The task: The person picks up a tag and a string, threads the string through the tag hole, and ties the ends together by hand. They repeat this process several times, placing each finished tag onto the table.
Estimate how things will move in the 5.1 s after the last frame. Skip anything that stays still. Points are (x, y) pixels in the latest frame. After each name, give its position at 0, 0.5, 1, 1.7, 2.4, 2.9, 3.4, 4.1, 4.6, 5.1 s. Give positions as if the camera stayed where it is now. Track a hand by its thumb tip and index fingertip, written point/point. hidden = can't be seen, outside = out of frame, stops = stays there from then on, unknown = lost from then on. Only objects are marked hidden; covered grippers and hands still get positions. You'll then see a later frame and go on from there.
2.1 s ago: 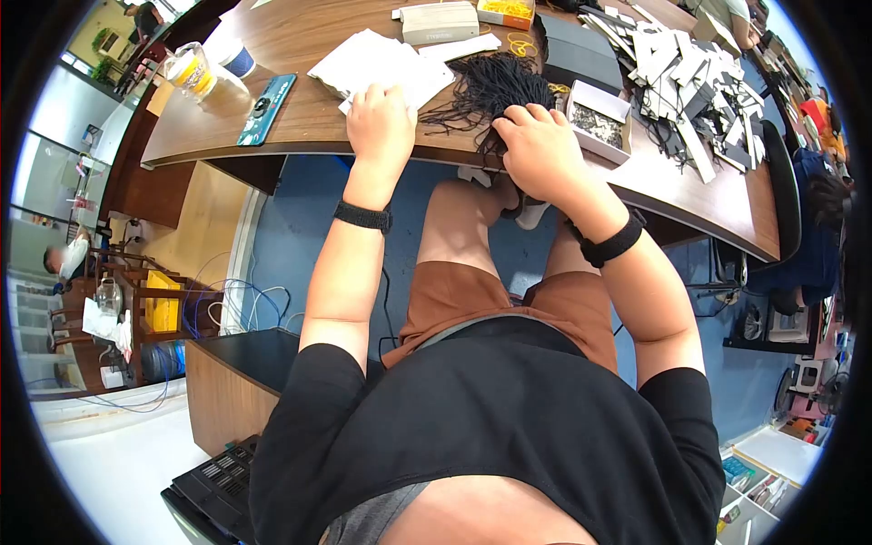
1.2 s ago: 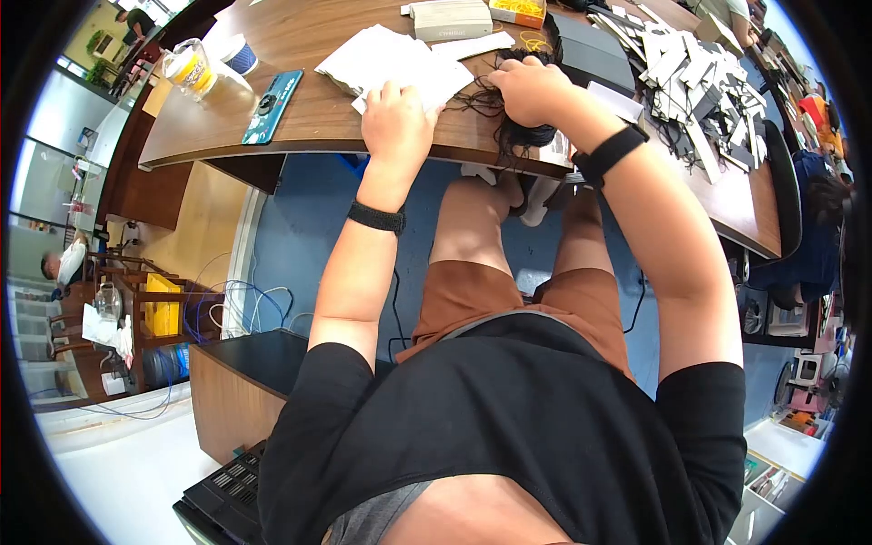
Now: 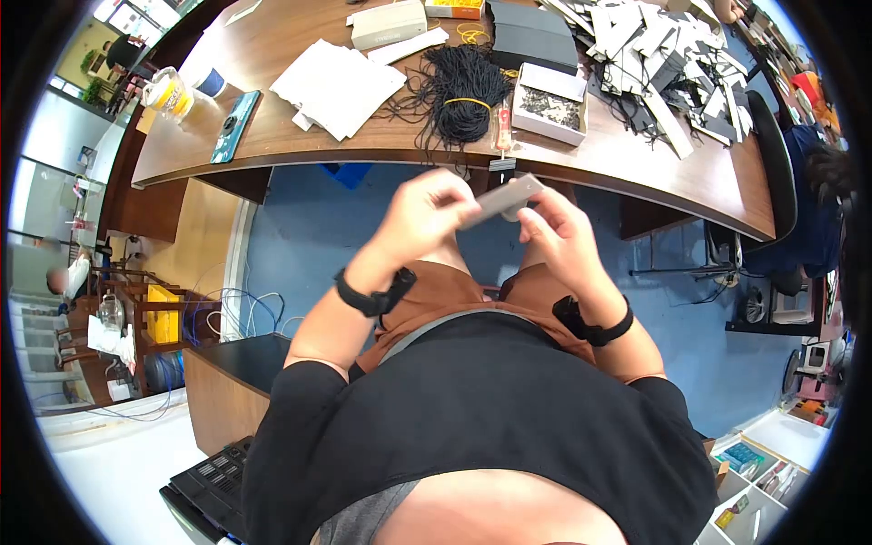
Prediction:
white paper tag: (501, 199) (493, 192) (489, 180) (500, 174) stops
black string: hidden hidden (464, 147) (467, 187) (519, 241) (525, 232) (520, 224) (508, 224) (518, 203) (506, 195)
left hand: (472, 210)/(469, 209) (485, 184)/(479, 185) (479, 187)/(476, 193) (482, 183)/(494, 199) (509, 264)/(508, 266) (517, 260)/(519, 266) (509, 259)/(518, 262) (510, 202)/(524, 201) (509, 213)/(514, 215) (497, 199)/(501, 201)
right hand: (521, 213)/(514, 198) (505, 193)/(512, 196) (468, 120)/(476, 118) (501, 216)/(500, 211) (521, 218)/(503, 225) (531, 200)/(511, 204) (534, 188)/(513, 190) (515, 201)/(505, 193) (521, 204)/(507, 201) (515, 195)/(514, 193)

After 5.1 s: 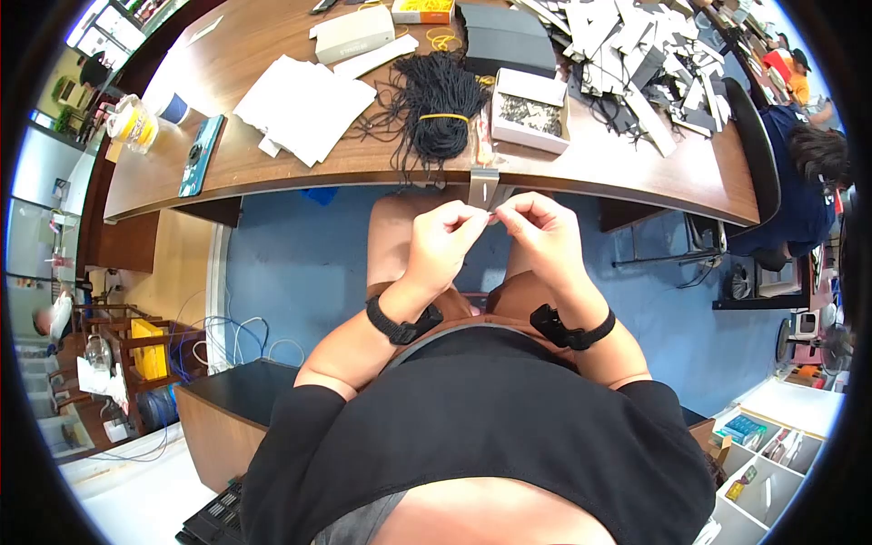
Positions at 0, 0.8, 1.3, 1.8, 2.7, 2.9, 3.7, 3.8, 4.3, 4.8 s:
black string: (492, 214) (490, 197) (487, 198) (495, 207) (487, 222) (489, 216) (489, 226) (480, 235) (485, 240) (479, 234)
left hand: (483, 219)/(488, 220) (480, 206)/(487, 204) (472, 205)/(478, 201) (481, 213)/(488, 210) (483, 220)/(485, 219) (483, 220)/(486, 216) (490, 232)/(495, 228) (490, 241)/(493, 234) (491, 243)/(491, 238) (492, 239)/(492, 229)
right hand: (502, 214)/(500, 211) (545, 110)/(546, 109) (520, 195)/(520, 150) (513, 213)/(509, 170) (498, 224)/(493, 194) (503, 220)/(501, 206) (500, 235)/(505, 225) (498, 237)/(505, 225) (503, 235)/(505, 247) (497, 232)/(502, 232)

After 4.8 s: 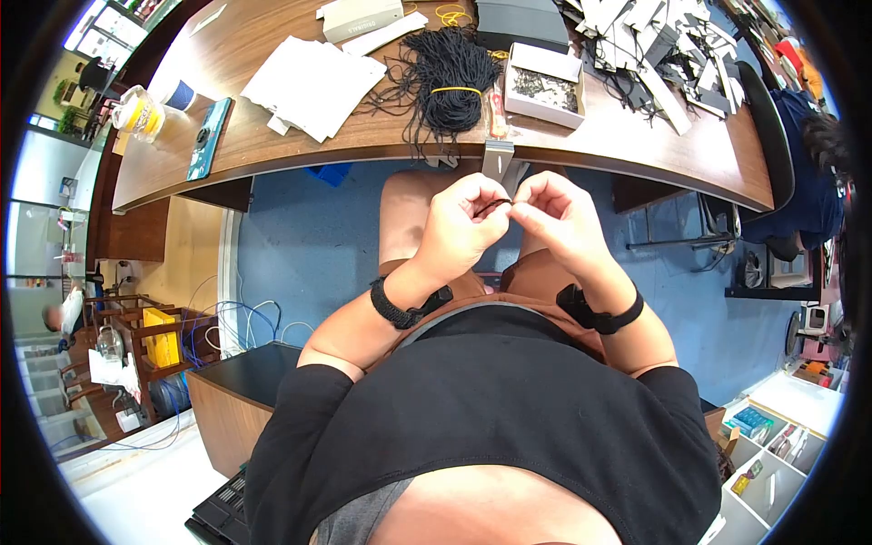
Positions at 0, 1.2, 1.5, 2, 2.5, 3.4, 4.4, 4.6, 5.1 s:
white paper tag: (497, 163) (497, 163) (497, 163) (497, 163) (497, 163) (496, 167) (492, 198) (482, 207) (484, 203)
black string: (495, 206) (489, 199) (480, 198) (475, 192) (501, 191) (498, 185) (497, 188) (497, 190) (480, 197)
left hand: (508, 212)/(508, 201) (507, 200)/(511, 191) (497, 204)/(499, 192) (476, 194)/(476, 193) (493, 189)/(499, 186) (493, 188)/(492, 182) (491, 210)/(493, 211) (475, 210)/(476, 210) (476, 202)/(478, 209)
right hand: (514, 204)/(518, 203) (533, 203)/(536, 196) (541, 191)/(536, 168) (539, 209)/(531, 187) (507, 194)/(507, 192) (519, 178)/(514, 153) (499, 187)/(500, 179) (511, 179)/(511, 185) (496, 221)/(479, 187)

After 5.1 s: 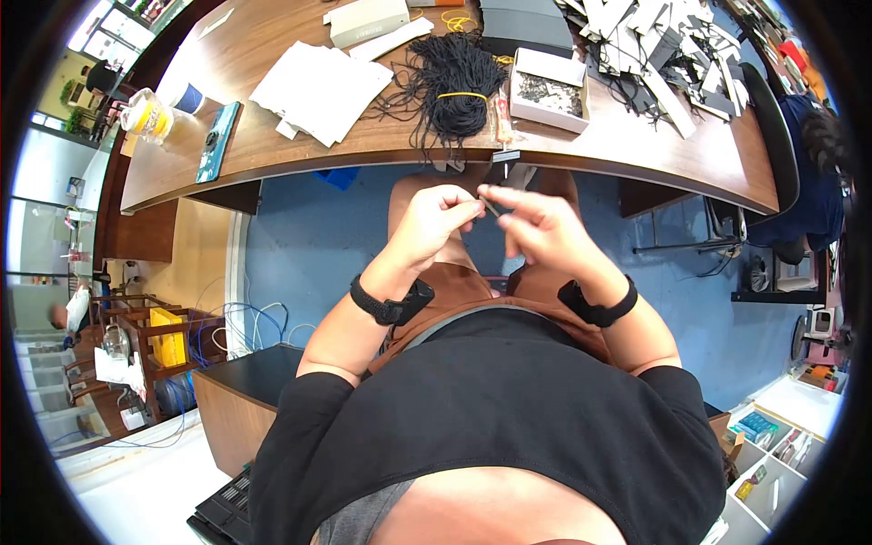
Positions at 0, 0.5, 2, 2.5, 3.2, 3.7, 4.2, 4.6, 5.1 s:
black string: (485, 202) (514, 208) hidden hidden hidden hidden hidden hidden hidden
black string: hidden hidden hidden hidden (472, 148) (508, 223) (507, 201) (498, 182) (508, 221)
left hand: (482, 206)/(484, 213) (513, 251)/(511, 184) (490, 221)/(473, 184) (485, 171)/(481, 171) (462, 154)/(489, 173) (510, 207)/(521, 218) (489, 180)/(505, 183) (497, 181)/(509, 176) (504, 189)/(514, 185)
right hand: (501, 224)/(485, 191) (520, 211)/(509, 213) (505, 197)/(497, 186) (509, 172)/(528, 185) (484, 155)/(488, 151) (509, 180)/(493, 187) (501, 210)/(495, 217) (518, 194)/(512, 188) (512, 189)/(497, 168)

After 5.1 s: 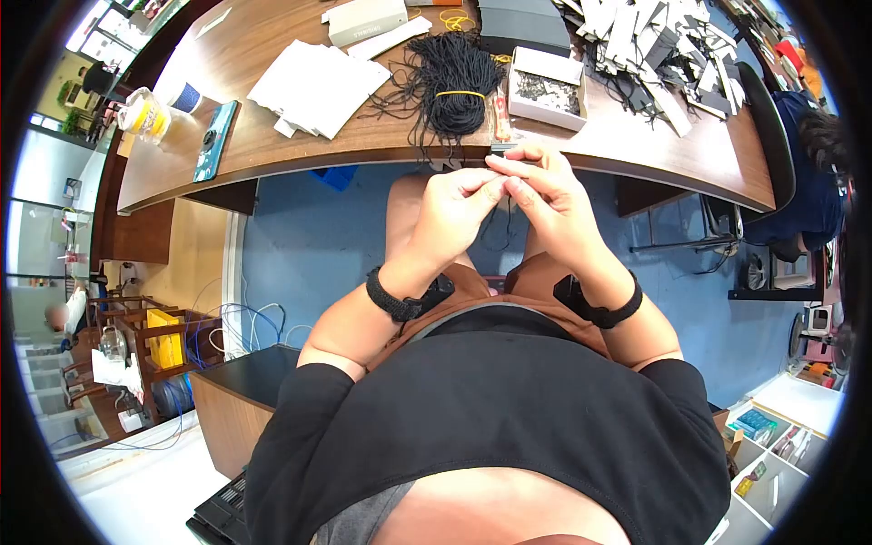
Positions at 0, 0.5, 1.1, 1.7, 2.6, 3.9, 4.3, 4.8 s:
black string: (507, 218) (479, 232) (483, 174) (508, 164) (504, 167) (499, 174) (495, 176) (488, 194)
left hand: (503, 186)/(513, 182) (496, 197)/(506, 201) (474, 167)/(485, 176) (507, 172)/(511, 175) (494, 171)/(501, 170) (494, 185)/(501, 178) (497, 187)/(505, 184) (500, 196)/(503, 198)
right hand: (511, 186)/(496, 165) (510, 194)/(497, 174) (522, 252)/(523, 244) (553, 97)/(558, 99) (554, 77)/(555, 69) (531, 164)/(511, 149) (515, 176)/(503, 170) (512, 189)/(508, 183)

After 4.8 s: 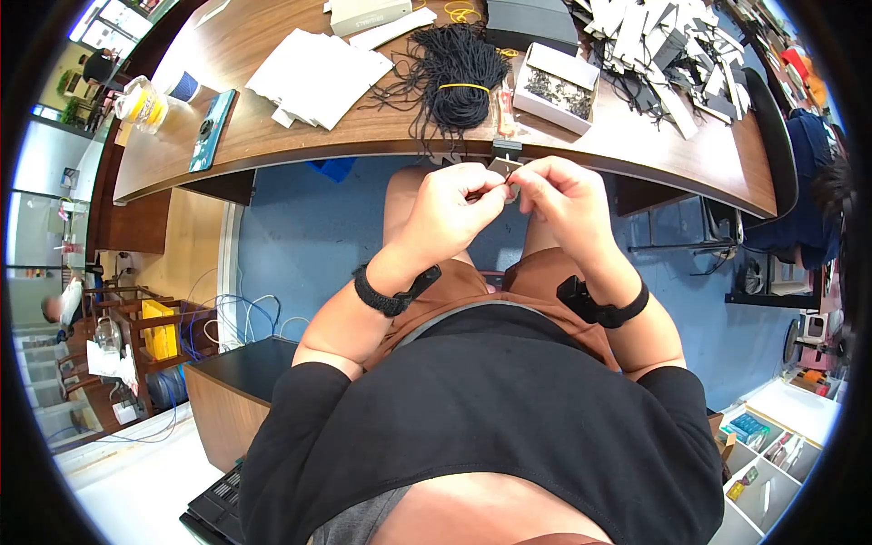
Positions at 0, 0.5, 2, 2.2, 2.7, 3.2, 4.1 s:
black string: (490, 191) (511, 190) (501, 214) (495, 205) (508, 193) (500, 194) (477, 225)
left hand: (503, 193)/(506, 195) (504, 199)/(509, 207) (506, 211)/(508, 206) (504, 211)/(505, 205) (504, 198)/(506, 194) (506, 198)/(503, 193) (501, 187)/(507, 180)
right hand: (516, 186)/(511, 180) (525, 195)/(526, 184) (514, 209)/(519, 217) (521, 197)/(522, 215) (521, 191)/(524, 214) (518, 206)/(522, 195) (519, 192)/(518, 174)

